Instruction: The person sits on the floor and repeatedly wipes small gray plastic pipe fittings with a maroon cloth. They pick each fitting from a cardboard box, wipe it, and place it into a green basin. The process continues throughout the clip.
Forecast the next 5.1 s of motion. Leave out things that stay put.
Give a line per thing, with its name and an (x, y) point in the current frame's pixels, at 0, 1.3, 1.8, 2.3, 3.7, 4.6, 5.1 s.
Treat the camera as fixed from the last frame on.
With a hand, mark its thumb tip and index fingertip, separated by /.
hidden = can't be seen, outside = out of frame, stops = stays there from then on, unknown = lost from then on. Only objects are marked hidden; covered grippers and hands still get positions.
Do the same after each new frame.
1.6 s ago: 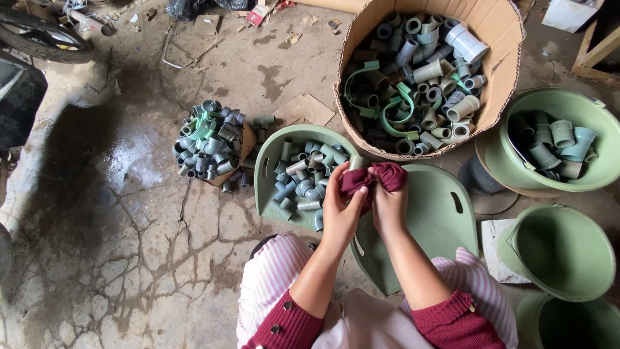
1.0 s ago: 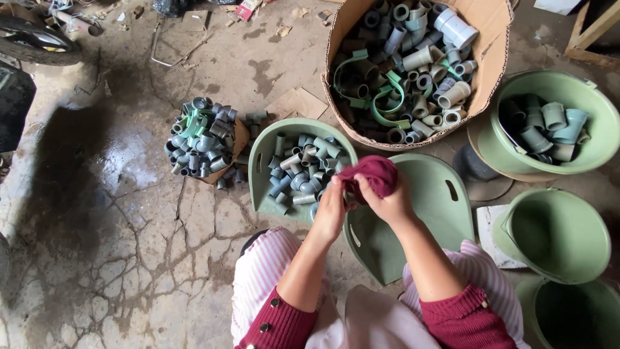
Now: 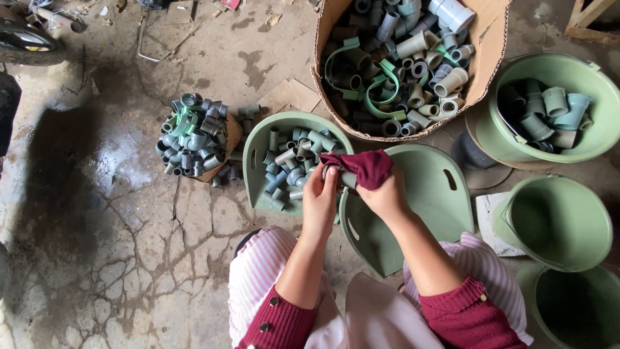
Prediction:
maroon cloth: (364, 167) (362, 200) (369, 173) (368, 185) (448, 131) (438, 140) (438, 122)
small gray-green pipe fitting: (341, 177) (338, 194) (342, 202) (350, 217) hidden hidden hidden
left hand: (334, 169)/(332, 158) (330, 175)/(337, 203) (344, 172)/(356, 155) (342, 173)/(358, 160) (417, 155)/(419, 150) (419, 36)/outside (417, 54)/(427, 44)
right hand: (362, 175)/(365, 168) (341, 216)/(350, 204) (349, 199)/(355, 168) (341, 216)/(351, 166) (430, 153)/(437, 153) (421, 159)/(430, 159) (413, 130)/(433, 150)

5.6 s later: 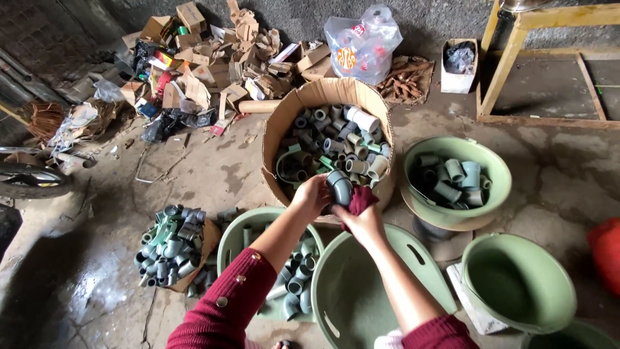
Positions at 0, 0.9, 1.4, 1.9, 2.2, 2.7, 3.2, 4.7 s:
maroon cloth: (359, 202) (321, 228) (298, 268) (286, 259) (287, 255) (299, 291) (302, 251) (307, 264)
blue-gray pipe elbow: (339, 186) (292, 235) (277, 262) (262, 272) (276, 263) (278, 262) (281, 261) (280, 275)
left hand: (327, 178)/(333, 176) (280, 239)/(280, 221) (269, 253)/(276, 236) (261, 242)/(279, 250) (286, 256)/(286, 249) (293, 293)/(286, 251) (265, 250)/(283, 238) (286, 267)/(278, 229)
right hand: (333, 206)/(350, 201) (299, 229)/(311, 225) (289, 274)/(298, 249) (269, 281)/(284, 252) (278, 257)/(282, 247) (274, 275)/(290, 279) (291, 241)/(293, 241) (296, 239)/(310, 256)

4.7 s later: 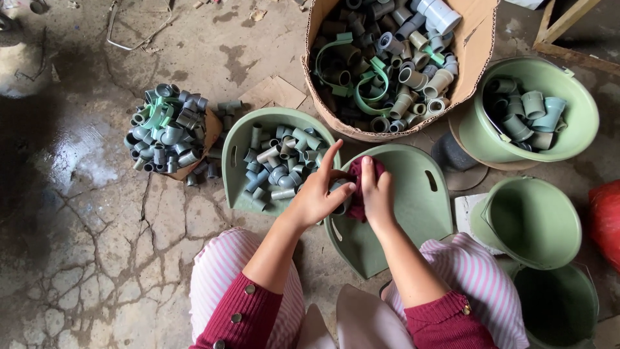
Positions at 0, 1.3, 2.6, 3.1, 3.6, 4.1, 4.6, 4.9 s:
maroon cloth: (362, 184) (341, 192) (374, 174) (381, 185) (358, 170) (355, 197) (364, 189) (378, 177)
blue-gray pipe elbow: (340, 194) (328, 191) (359, 186) (353, 198) (338, 172) (340, 176) (346, 158) (351, 164)
left hand: (351, 187)/(341, 141) (310, 146)/(328, 144) (354, 174)/(355, 172) (349, 172)/(362, 191) (326, 161)/(333, 163) (332, 167)/(331, 158) (334, 168)/(333, 158) (343, 175)/(344, 158)
right hand: (360, 156)/(362, 176) (316, 184)/(325, 175) (359, 157)/(363, 153) (384, 162)/(380, 196) (353, 169)/(350, 160) (356, 168)/(350, 196) (347, 176)/(356, 164) (358, 170)/(372, 156)

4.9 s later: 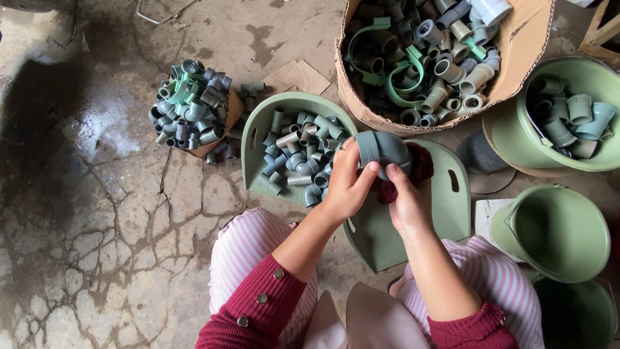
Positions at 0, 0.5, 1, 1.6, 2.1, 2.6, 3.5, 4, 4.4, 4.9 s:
maroon cloth: (411, 169) (394, 166) (402, 160) (385, 166) (374, 188) (409, 195) (421, 178) (414, 184) (417, 192) (394, 202)
blue-gray pipe elbow: (384, 152) (359, 148) (352, 146) (350, 151) (349, 192) (388, 166) (392, 163) (387, 182) (379, 171) (350, 161)
left hand: (376, 163)/(378, 145) (364, 158)/(369, 154) (343, 144)/(351, 154) (363, 165)/(349, 123) (349, 220)/(355, 185) (382, 180)/(370, 120) (370, 153)/(383, 185) (397, 203)/(399, 166) (384, 202)/(383, 151) (341, 129)/(357, 134)
right hand: (391, 159)/(406, 146) (369, 169)/(387, 159) (390, 163)/(397, 155) (349, 191)/(381, 147) (361, 214)/(378, 197) (438, 158)/(420, 170) (397, 164)/(415, 161) (402, 151)/(399, 173) (392, 184)/(401, 157) (366, 207)/(385, 172)

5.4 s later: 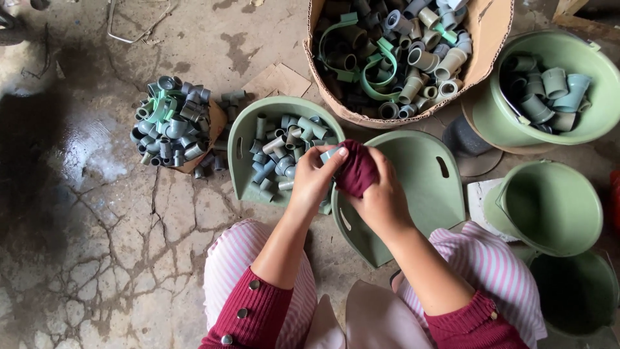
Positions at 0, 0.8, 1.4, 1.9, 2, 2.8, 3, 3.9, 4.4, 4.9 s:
maroon cloth: (356, 169) (353, 202) (350, 200) (357, 193) (357, 188) (354, 198) (364, 188) (366, 176) (321, 179) (326, 178)
blue-gray pipe elbow: (330, 157) (334, 170) (334, 175) (339, 180) (340, 178) (333, 216) (345, 177) (265, 132) (274, 168) (320, 195)
left hand: (346, 150)/(338, 148) (340, 161)/(338, 148) (324, 148)/(344, 157) (335, 160)/(340, 158) (334, 161)/(338, 155) (316, 144)/(334, 142) (318, 130)/(360, 144) (263, 141)/(250, 124) (264, 162)/(268, 172) (271, 157)/(280, 162)
right hand: (340, 189)/(361, 147) (334, 212)/(335, 182) (328, 214)/(343, 198) (349, 199)/(368, 204) (350, 195)/(369, 203) (321, 212)/(333, 163) (339, 194)/(355, 165) (402, 145)/(378, 149) (350, 155)/(326, 155) (353, 154)/(330, 153)

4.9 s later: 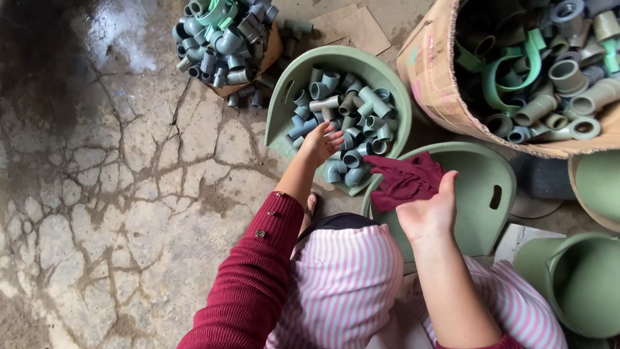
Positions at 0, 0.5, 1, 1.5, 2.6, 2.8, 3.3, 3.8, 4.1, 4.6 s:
maroon cloth: (405, 180) (480, 189) (580, 196) (590, 201) (603, 196) outside (549, 207) (544, 201) (550, 195) (474, 221)
small gray pipe fitting: hidden hidden hidden hidden (572, 129) (562, 140) (535, 171) (502, 208) (482, 194) hidden
left hand: (327, 120)/(333, 128) (449, 103)/(452, 109) (543, 119)/(543, 114) (538, 122)/(533, 120) (584, 139)/(575, 116) (590, 179)/(579, 154) (516, 189)/(538, 169) (499, 195)/(510, 184) (482, 180)/(503, 174) (493, 184)/(505, 154)
right hand: (457, 168)/(421, 153) (558, 185)/(494, 154) outside/(598, 171) outside/(615, 169) outside outside (500, 219)/(550, 190) (544, 181)/(544, 201) (577, 201)/(598, 177) (435, 238)/(483, 171)

